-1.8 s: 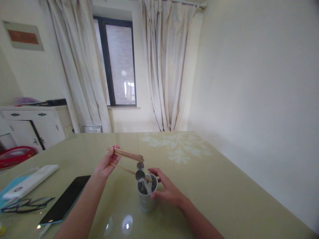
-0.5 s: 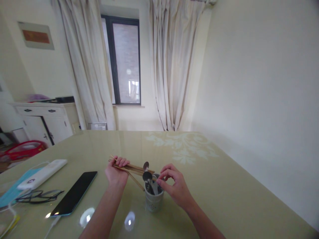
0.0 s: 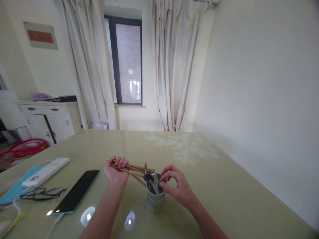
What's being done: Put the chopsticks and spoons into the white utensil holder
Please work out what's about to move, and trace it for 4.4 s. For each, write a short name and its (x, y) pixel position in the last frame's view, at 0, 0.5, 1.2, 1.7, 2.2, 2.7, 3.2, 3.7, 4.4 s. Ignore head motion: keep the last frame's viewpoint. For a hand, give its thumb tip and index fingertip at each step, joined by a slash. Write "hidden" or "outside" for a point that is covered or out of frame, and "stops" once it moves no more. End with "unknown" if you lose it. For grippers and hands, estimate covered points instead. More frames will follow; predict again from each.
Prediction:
gray-white utensil holder: (156, 194) (156, 194) (156, 194) (156, 194) (156, 194) (156, 194) (159, 192) (159, 190) (161, 185)
bundle of wooden chopsticks: (132, 169) (133, 168) (119, 168) (123, 165) (129, 154) (128, 168) (129, 169) (130, 167) (131, 165)
white ceramic spoon: (157, 183) (157, 184) (157, 184) (157, 183) (158, 183) (161, 177) stops
left hand: (116, 158)/(113, 160) (108, 156)/(115, 159) (99, 151)/(104, 155) (124, 147)/(121, 159) (134, 156)/(132, 167) (129, 171)/(127, 172) (136, 169)/(132, 165) (142, 169)/(136, 161) (139, 169)/(138, 161)
right hand: (162, 183)/(160, 182) (157, 180)/(157, 182) (158, 178)/(158, 180) (160, 177)/(159, 181) (161, 175)/(159, 180) (162, 172)/(161, 178) (154, 200)/(157, 171) (154, 189)/(158, 171) (157, 183)/(162, 167)

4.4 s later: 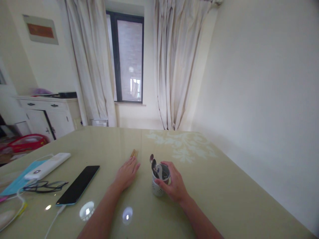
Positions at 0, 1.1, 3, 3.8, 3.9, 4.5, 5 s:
metal spoon: (155, 169) (155, 169) (155, 169) (162, 163) (157, 158) (123, 165) (127, 167)
metal spoon: (152, 161) (152, 161) (152, 161) (161, 159) (155, 154) (120, 168) (124, 169)
left hand: (139, 166)/(137, 159) (124, 161)/(123, 158) (106, 168)/(100, 166) (154, 154)/(155, 154) (146, 144)/(146, 144) (132, 150)/(126, 153) (133, 153)/(130, 155)

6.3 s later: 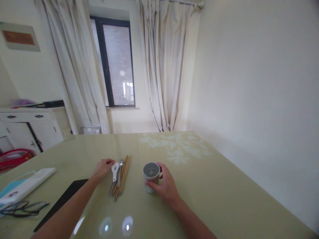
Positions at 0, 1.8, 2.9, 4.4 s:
gray-white utensil holder: (152, 177) (133, 167) (134, 165) (160, 194)
left hand: (116, 159)/(114, 162) (160, 187)/(166, 191) (138, 163)/(126, 155) (140, 170)/(140, 174)

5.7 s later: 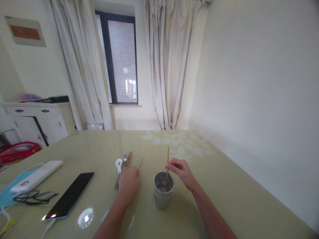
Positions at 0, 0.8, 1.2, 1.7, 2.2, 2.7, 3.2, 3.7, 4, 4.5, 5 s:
wooden chopstick: (138, 170) (178, 160) (172, 166) (166, 168) (166, 168) hidden hidden hidden hidden hidden hidden
wooden chopstick: hidden hidden hidden hidden (143, 158) (180, 160) (169, 165) (167, 167) stops
wooden chopstick: hidden hidden hidden hidden hidden hidden hidden (134, 168) (135, 169) (155, 162) (178, 162)
left hand: (136, 171)/(137, 174) (145, 166)/(150, 160) (125, 169)/(126, 170) (128, 170)/(128, 171) (143, 161)/(143, 161) (145, 164)/(149, 162) (124, 169)/(127, 168) (131, 170)/(132, 171) (133, 170)/(133, 172) (148, 167)/(150, 166) (140, 163)/(142, 160)
right hand: (167, 165)/(167, 170) (187, 154)/(182, 157) (174, 156)/(170, 159) (166, 163)/(163, 170) (175, 161)/(169, 161) (186, 156)/(180, 159) (168, 161)/(167, 166) (168, 161)/(167, 169) (169, 161)/(168, 168) (175, 164)/(170, 161) (183, 157)/(178, 156)

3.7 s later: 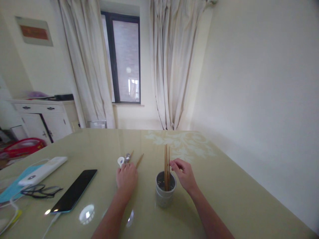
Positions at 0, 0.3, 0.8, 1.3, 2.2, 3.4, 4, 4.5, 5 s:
wooden chopstick: (136, 167) (137, 168) (157, 161) (180, 162) (168, 163) hidden hidden hidden hidden
wooden chopstick: hidden hidden (131, 175) (135, 171) (140, 166) (188, 157) (168, 166) hidden hidden
wooden chopstick: hidden hidden (125, 169) (125, 169) (125, 169) (125, 169) (125, 169) (125, 169) (127, 160)
left hand: (133, 168)/(134, 169) (135, 169)/(135, 170) (150, 166)/(153, 165) (142, 162)/(144, 159) (137, 167)/(141, 165) (158, 165)/(161, 161) (165, 168)/(167, 167) (135, 162)/(138, 161) (124, 165)/(125, 165)
right hand: (170, 161)/(169, 169) (171, 160)/(170, 168) (178, 164)/(172, 160) (185, 157)/(180, 156) (167, 164)/(167, 160) (193, 154)/(188, 154) (169, 162)/(167, 164) (165, 166)/(167, 170) (166, 165)/(167, 170)

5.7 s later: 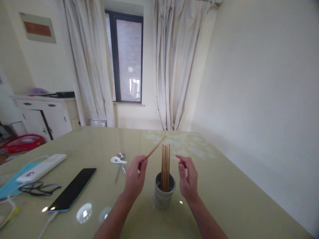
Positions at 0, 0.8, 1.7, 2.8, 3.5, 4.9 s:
wooden chopstick: (148, 156) (169, 164) hidden hidden hidden hidden
white ceramic spoon: (118, 161) (118, 161) (115, 160) (165, 161) (175, 166) (168, 185)
metal spoon: (123, 165) (123, 165) (123, 165) (123, 165) (123, 165) (160, 156)
left hand: (145, 162)/(148, 160) (160, 168)/(164, 164) (130, 161)/(132, 158) (161, 188)/(172, 182) (136, 161)/(139, 156) (151, 163)/(152, 161)
right hand: (180, 164)/(175, 157) (168, 165)/(168, 157) unknown

